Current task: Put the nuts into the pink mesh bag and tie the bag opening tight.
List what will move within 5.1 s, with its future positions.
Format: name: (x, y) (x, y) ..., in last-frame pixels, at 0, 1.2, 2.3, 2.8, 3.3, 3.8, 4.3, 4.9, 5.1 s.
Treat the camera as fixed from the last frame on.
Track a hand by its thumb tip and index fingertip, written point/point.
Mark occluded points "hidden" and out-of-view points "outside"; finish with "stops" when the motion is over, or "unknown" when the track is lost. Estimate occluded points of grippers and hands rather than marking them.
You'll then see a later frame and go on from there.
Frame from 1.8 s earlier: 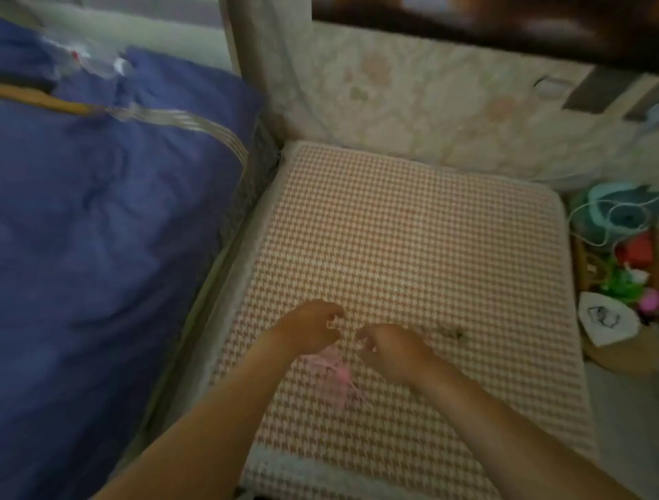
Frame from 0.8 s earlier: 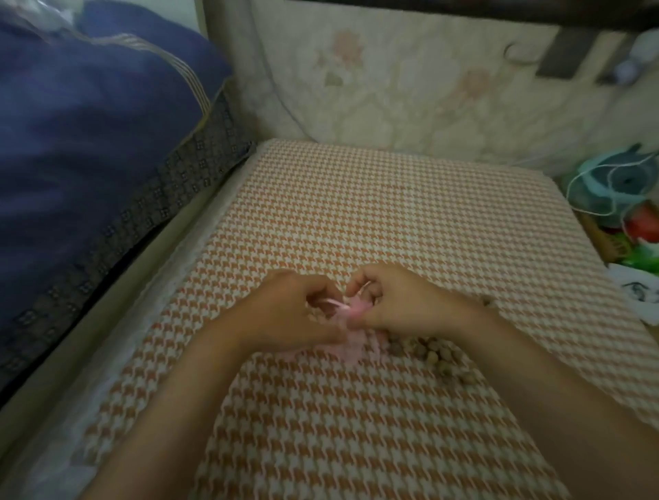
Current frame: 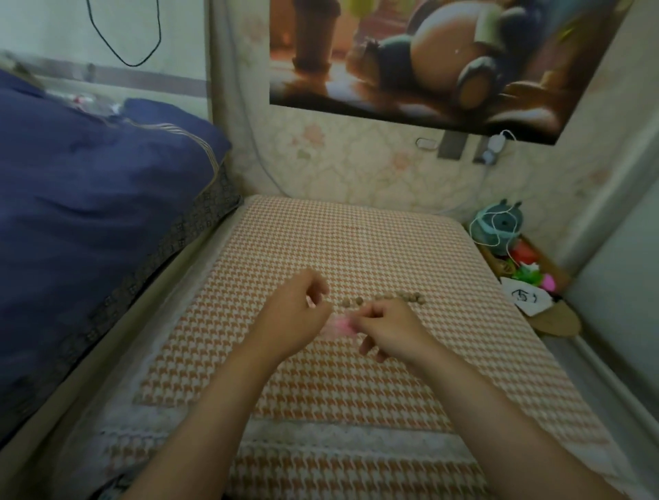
pink mesh drawstring bag: (339, 325) (348, 319) (351, 329) (330, 311) (324, 306) (336, 312) (333, 316) stops
left hand: (328, 304)/(329, 295) (348, 301)/(338, 320) (348, 320)/(347, 322) (332, 283)/(312, 310) (324, 303)/(328, 300) (337, 302)/(335, 305) (332, 302)/(334, 304) (333, 305)/(340, 302) (335, 305)/(340, 301)
right hand: (351, 318)/(348, 328) (361, 306)/(344, 310) (350, 324)/(356, 322) (354, 298)/(345, 287) (356, 294)/(351, 293) (336, 285)/(334, 279) (347, 285)/(340, 287) (354, 303)/(346, 299) (352, 289)/(348, 282)

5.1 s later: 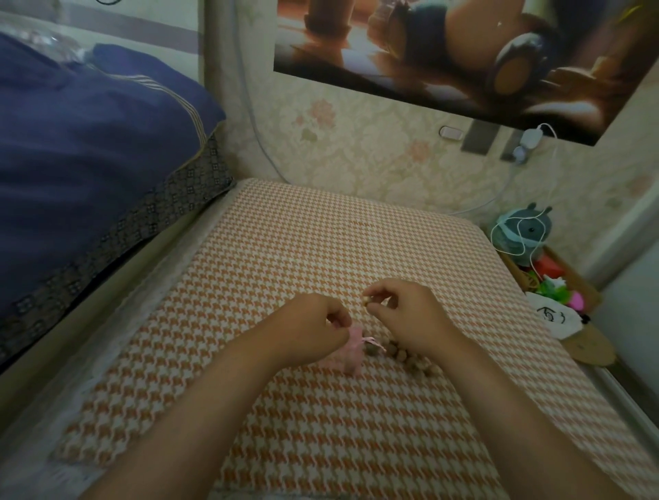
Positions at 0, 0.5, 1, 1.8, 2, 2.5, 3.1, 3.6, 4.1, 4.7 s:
pink mesh drawstring bag: (347, 349) (354, 355) (391, 353) (397, 353) (398, 357) (398, 356) (403, 353) (400, 351) (404, 358) (402, 350)
left hand: (347, 327)/(352, 320) (355, 329)/(364, 328) (361, 298)/(378, 302) (397, 305)/(396, 300) (414, 329)/(418, 325) (412, 326)/(397, 323) (368, 304)/(381, 295) (370, 338)/(374, 333) (415, 334)/(419, 328) (372, 349)/(379, 349)
right hand: (368, 305)/(363, 295) (360, 325)/(355, 318) (414, 334)/(392, 333) (411, 334)/(398, 328) (411, 337)/(401, 341) (411, 334)/(398, 331) (420, 338)/(407, 325) (413, 336)/(401, 327) (419, 337)/(408, 341) (418, 337)/(405, 325)

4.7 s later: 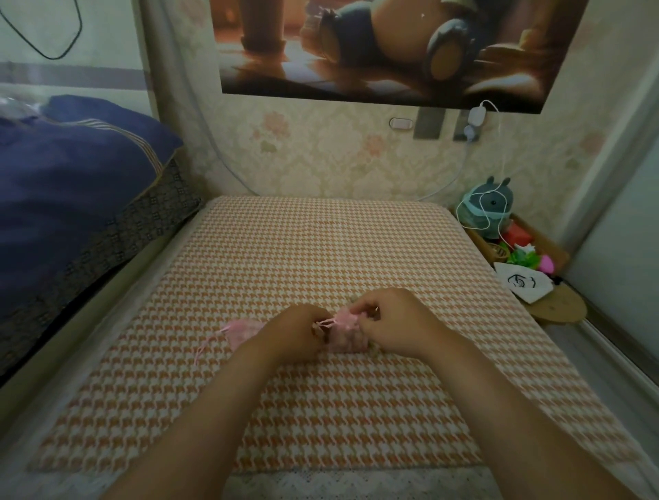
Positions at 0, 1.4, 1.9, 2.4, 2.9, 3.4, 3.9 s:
pink mesh drawstring bag: (347, 331) (348, 332) (312, 331) (315, 330) (329, 337) (314, 329) (317, 327)
left hand: (324, 336)/(332, 335) (341, 308)/(338, 317) (306, 303)/(306, 311) (304, 310)/(314, 304) (321, 314)/(330, 310) (311, 309)/(316, 316) (307, 315)/(320, 307)
right hand: (358, 316)/(349, 309) (350, 307)/(340, 301) (343, 321)/(331, 312) (338, 296)/(337, 291) (321, 312)/(316, 305) (348, 325)/(341, 316) (339, 313)/(339, 312)

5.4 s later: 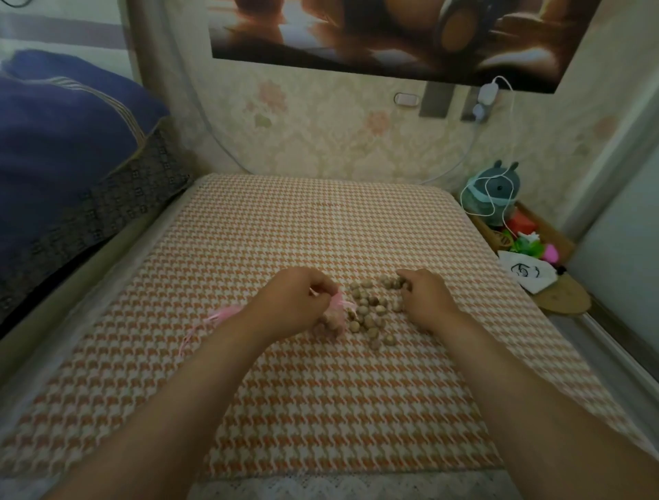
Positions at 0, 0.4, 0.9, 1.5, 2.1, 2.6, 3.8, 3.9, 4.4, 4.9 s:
pink mesh drawstring bag: (331, 318) (329, 318) (325, 324) (320, 322) (333, 351) (336, 365) (425, 287) (421, 286) (395, 297) (327, 286)
pile of small round nuts: (374, 310) (374, 310) (374, 310) (374, 310) (374, 310) (374, 310) hidden hidden (354, 317) (293, 323)
left hand: (326, 292)/(337, 289) (324, 291)/(335, 289) (318, 302)/(331, 300) (315, 304)/(329, 294) (339, 352)/(341, 334) (338, 327)/(312, 353) (418, 303)/(406, 296) (411, 300)/(397, 299) (357, 319)/(347, 319) (234, 257)/(247, 242)
right hand: (405, 288)/(399, 270) (403, 285)/(396, 269) (316, 291)/(312, 277) (336, 301)/(331, 308) (349, 330)/(337, 336) (345, 326)/(347, 346) (442, 274)/(428, 274) (437, 270)/(425, 269) (410, 279)/(397, 279) (346, 266)/(335, 266)

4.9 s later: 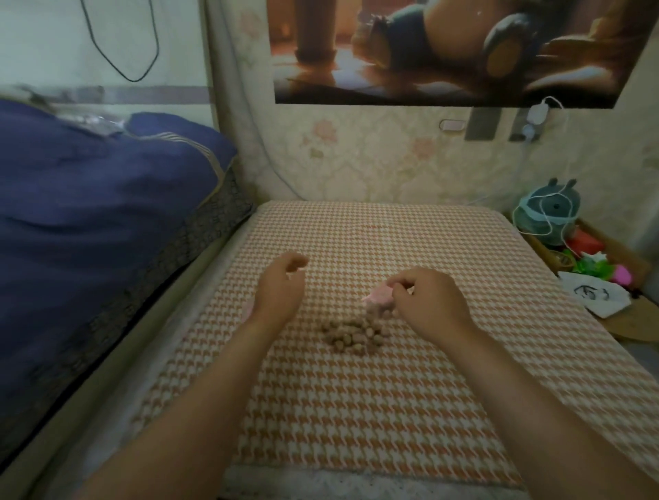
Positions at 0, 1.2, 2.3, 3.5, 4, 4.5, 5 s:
pink mesh drawstring bag: (380, 301) (311, 314) (321, 336) (318, 340) (324, 336) stops
left hand: (297, 275)/(307, 261) (310, 285)/(307, 277) (311, 308)/(323, 310) (310, 313)/(328, 312) (303, 316)/(326, 315) (313, 311)/(325, 314) (308, 317)/(326, 312)
right hand: (398, 283)/(387, 283) (322, 293)/(312, 292) (397, 316)/(379, 293) (322, 315)/(311, 310) (368, 289)/(357, 278) (371, 307)/(364, 304) (320, 300)/(320, 295)

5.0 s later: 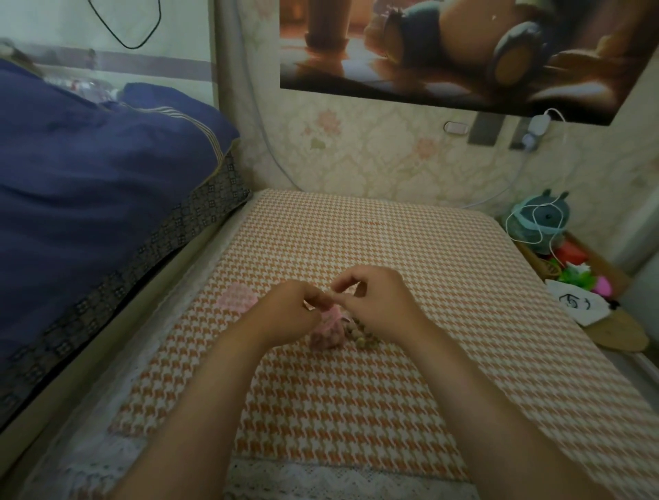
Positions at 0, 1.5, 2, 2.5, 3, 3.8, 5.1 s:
pink mesh drawstring bag: (327, 329) (322, 334) (317, 338) (330, 322) (390, 292) (402, 304) (398, 301)
left hand: (314, 310)/(333, 306) (327, 312)/(335, 307) (325, 319)/(329, 319) (327, 291)/(342, 296) (350, 284)/(361, 278) (403, 286)/(402, 282) (390, 312)/(381, 308)
right hand: (330, 293)/(331, 288) (366, 289)/(362, 285) (317, 311)/(319, 306) (345, 307)/(331, 305) (409, 273)/(396, 273) (401, 296)/(396, 295) (410, 294)/(404, 286)

